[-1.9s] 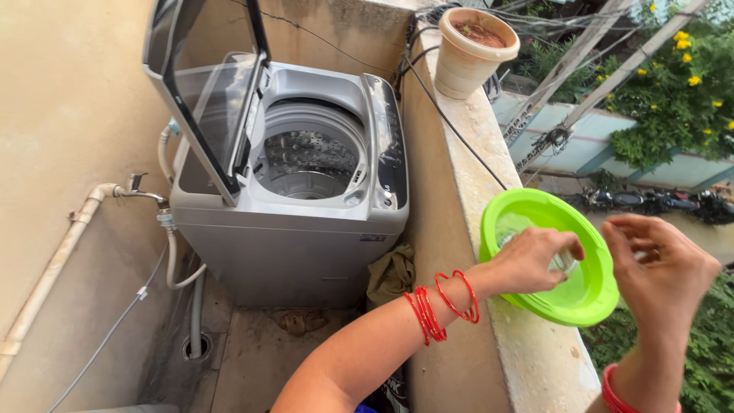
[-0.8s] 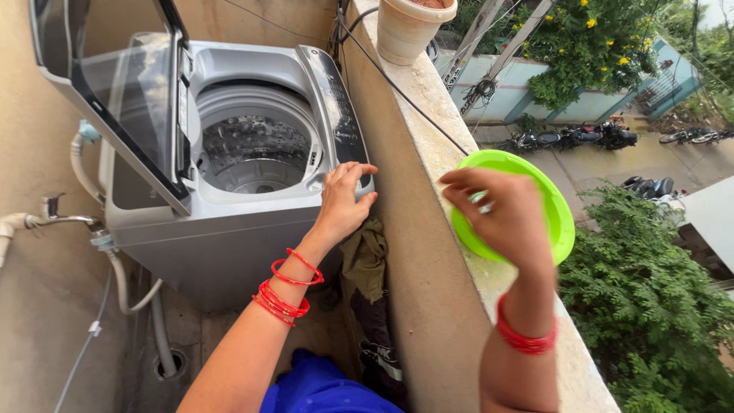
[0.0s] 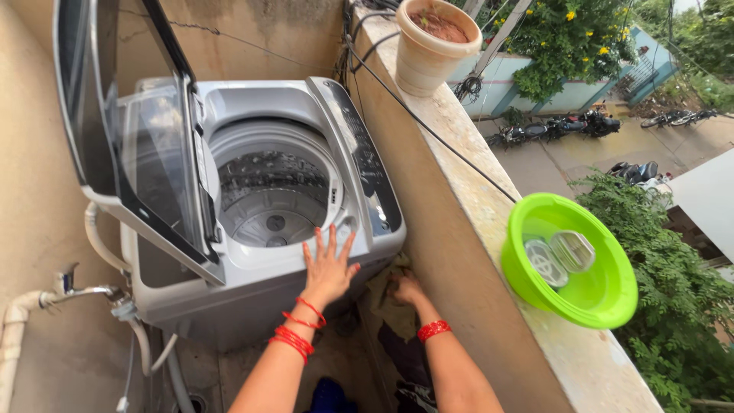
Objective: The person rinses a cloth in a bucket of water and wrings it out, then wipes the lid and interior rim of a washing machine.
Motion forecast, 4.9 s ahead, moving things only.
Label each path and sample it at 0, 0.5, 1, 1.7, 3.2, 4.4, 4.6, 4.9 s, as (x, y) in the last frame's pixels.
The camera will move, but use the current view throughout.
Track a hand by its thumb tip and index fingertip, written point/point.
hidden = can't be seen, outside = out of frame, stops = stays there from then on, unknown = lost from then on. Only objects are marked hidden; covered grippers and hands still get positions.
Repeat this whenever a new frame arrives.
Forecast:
olive green cloth: (387, 293) (397, 292) (396, 311) (439, 316) (519, 373) outside outside outside
grey hinged plastic lint filter: (557, 257) (557, 257) (557, 257) (557, 257) (557, 257) (564, 274) (544, 270) (529, 267)
left hand: (359, 267)/(354, 233) (347, 282)/(355, 241) (407, 280)/(418, 246) (401, 292)/(394, 270) (477, 380)/(493, 328) (593, 267)/(600, 251) (568, 257)/(579, 247) (559, 253)/(573, 248)
right hand: (383, 291)/(385, 271) (410, 271)/(418, 265) (435, 285)/(431, 277) (479, 321)/(476, 303) (557, 404)/(575, 362) outside outside outside

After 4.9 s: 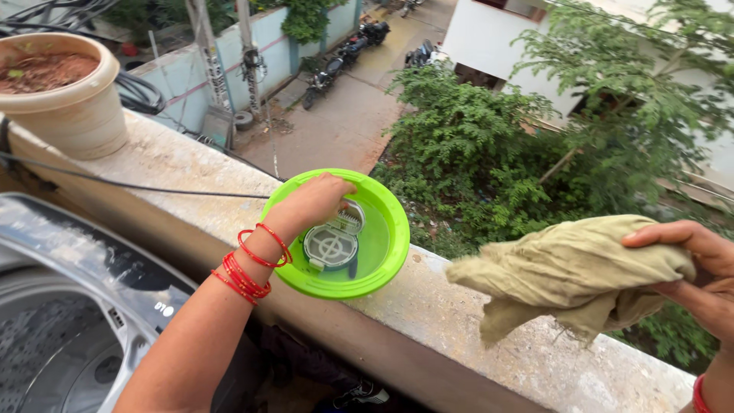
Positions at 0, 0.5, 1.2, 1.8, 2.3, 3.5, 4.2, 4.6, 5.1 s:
olive green cloth: (573, 273) (557, 278) (476, 132) (375, 231) (370, 249) (367, 252) (363, 240) (361, 230) (367, 250)
grey hinged plastic lint filter: (336, 235) (344, 233) (327, 210) (312, 207) (311, 208) (313, 216) (313, 220) stops
left hand: (344, 206)/(352, 192) (342, 208)/(352, 201) (316, 184)/(326, 175) (303, 178)/(314, 164) (299, 178)/(314, 163) (304, 183)/(317, 169) (305, 190)/(318, 176) (307, 193)/(315, 183) (305, 197)/(313, 184)
right hand: (647, 270)/(638, 238) (631, 285)/(624, 253) (512, 151)/(560, 24) (382, 230)/(373, 172) (361, 253)/(351, 205) (374, 273)/(352, 209) (365, 243)/(343, 203) (371, 252)/(355, 205) (360, 257)/(335, 210)

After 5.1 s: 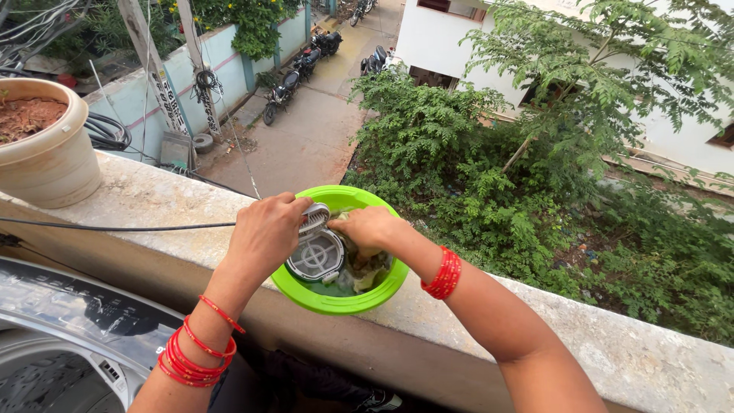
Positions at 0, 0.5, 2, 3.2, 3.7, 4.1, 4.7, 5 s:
olive green cloth: (366, 259) (368, 260) (359, 266) (372, 194) (377, 197) (380, 199) (379, 189) (358, 200)
grey hinged plastic lint filter: (315, 243) (315, 247) (316, 249) (320, 267) stops
left hand: (302, 218)/(307, 204) (301, 219)/(306, 203) (301, 218)/(306, 207) (359, 232)/(337, 171) (351, 193)/(357, 169) (362, 195)/(366, 159) (334, 180)/(348, 194) (327, 174)/(363, 182)
right hand: (361, 268)/(327, 225) (365, 251)/(347, 235) (366, 274)/(355, 246) (390, 167)/(387, 148) (417, 220)/(423, 193) (360, 217)/(377, 163) (400, 158)/(391, 144) (378, 172)/(371, 157)

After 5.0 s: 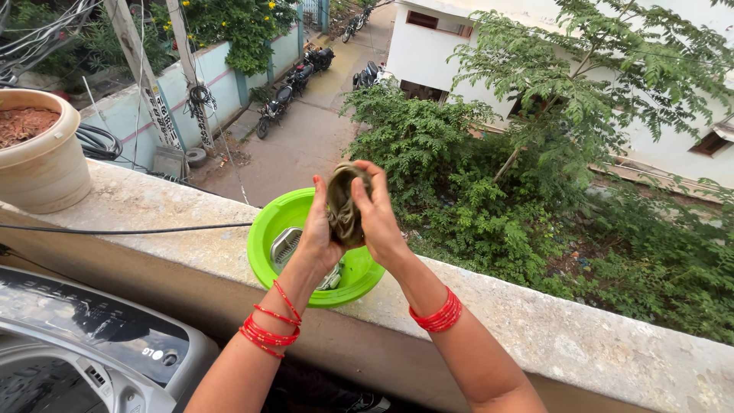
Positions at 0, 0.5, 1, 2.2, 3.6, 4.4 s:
olive green cloth: (345, 204) (353, 214) (358, 218) (350, 228) (342, 224) (350, 224)
left hand: (315, 179)/(351, 187) (355, 196)/(371, 213) (379, 240)/(364, 230) (364, 253)/(360, 240) (361, 242)/(350, 233) (341, 225)/(340, 190)
right hand: (363, 177)/(357, 163) (378, 195)/(361, 173) (354, 208)/(361, 199) (359, 215)/(351, 209) (347, 220)/(340, 204) (360, 220)/(356, 213)

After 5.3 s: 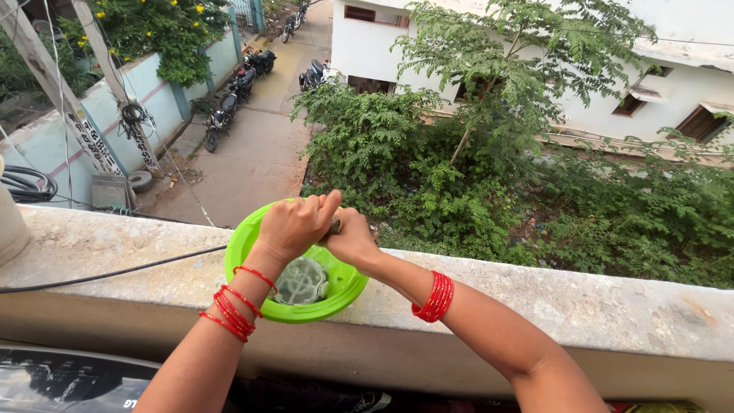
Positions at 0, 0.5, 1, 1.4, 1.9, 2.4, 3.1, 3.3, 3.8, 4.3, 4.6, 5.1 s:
olive green cloth: (333, 226) (332, 231) (306, 193) (310, 191) (308, 181) (299, 210) (337, 206) (359, 210) (414, 216) (459, 228) (461, 228) (497, 228)
left hand: (325, 205)/(329, 196) (325, 211)/(323, 210) (302, 204)/(303, 191) (305, 209)/(305, 196) (304, 208)/(305, 193) (300, 243)/(298, 227) (345, 235)/(314, 195) (353, 221)/(349, 206) (393, 198)/(390, 206) (450, 172)/(447, 189) (447, 161)/(448, 179) (453, 195)/(438, 201)
right hand: (316, 239)/(322, 233) (311, 254)/(317, 246) (338, 217)/(333, 209) (339, 217)/(330, 215) (331, 220)/(325, 207) (335, 246)/(333, 228) (356, 206)/(351, 185) (385, 200)/(381, 180) (441, 205)/(428, 184) (490, 242)/(478, 225) (510, 265)/(518, 260) (634, 195)/(611, 193)

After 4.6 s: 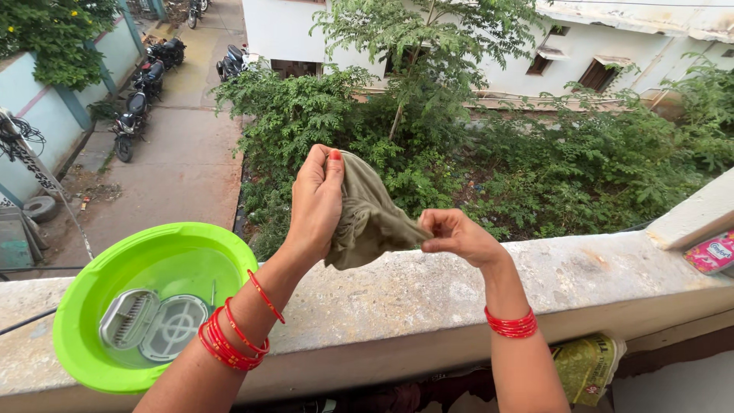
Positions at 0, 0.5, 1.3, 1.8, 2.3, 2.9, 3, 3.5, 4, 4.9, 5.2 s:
olive green cloth: (367, 218) (402, 212) (453, 196) (432, 220) (389, 206) (376, 199) (375, 204) (399, 212) (388, 224) (536, 204) (488, 237)
left hand: (336, 151)/(342, 169) (350, 186)/(340, 193) (400, 271)/(387, 268) (426, 236)/(426, 231) (376, 132)/(408, 162) (335, 133)/(352, 137) (321, 133)/(337, 147) (301, 136)/(307, 147) (306, 140)/(311, 141) (424, 384)/(423, 360) (441, 234)/(440, 190)
right hand: (422, 246)/(431, 238) (521, 160)/(501, 161) (520, 139)/(491, 132) (475, 138)/(443, 136) (461, 185)/(463, 177) (496, 175)/(487, 176) (544, 156)/(534, 158) (535, 165)/(534, 179) (515, 186)/(502, 194) (520, 185)/(530, 177) (461, 236)/(467, 226)

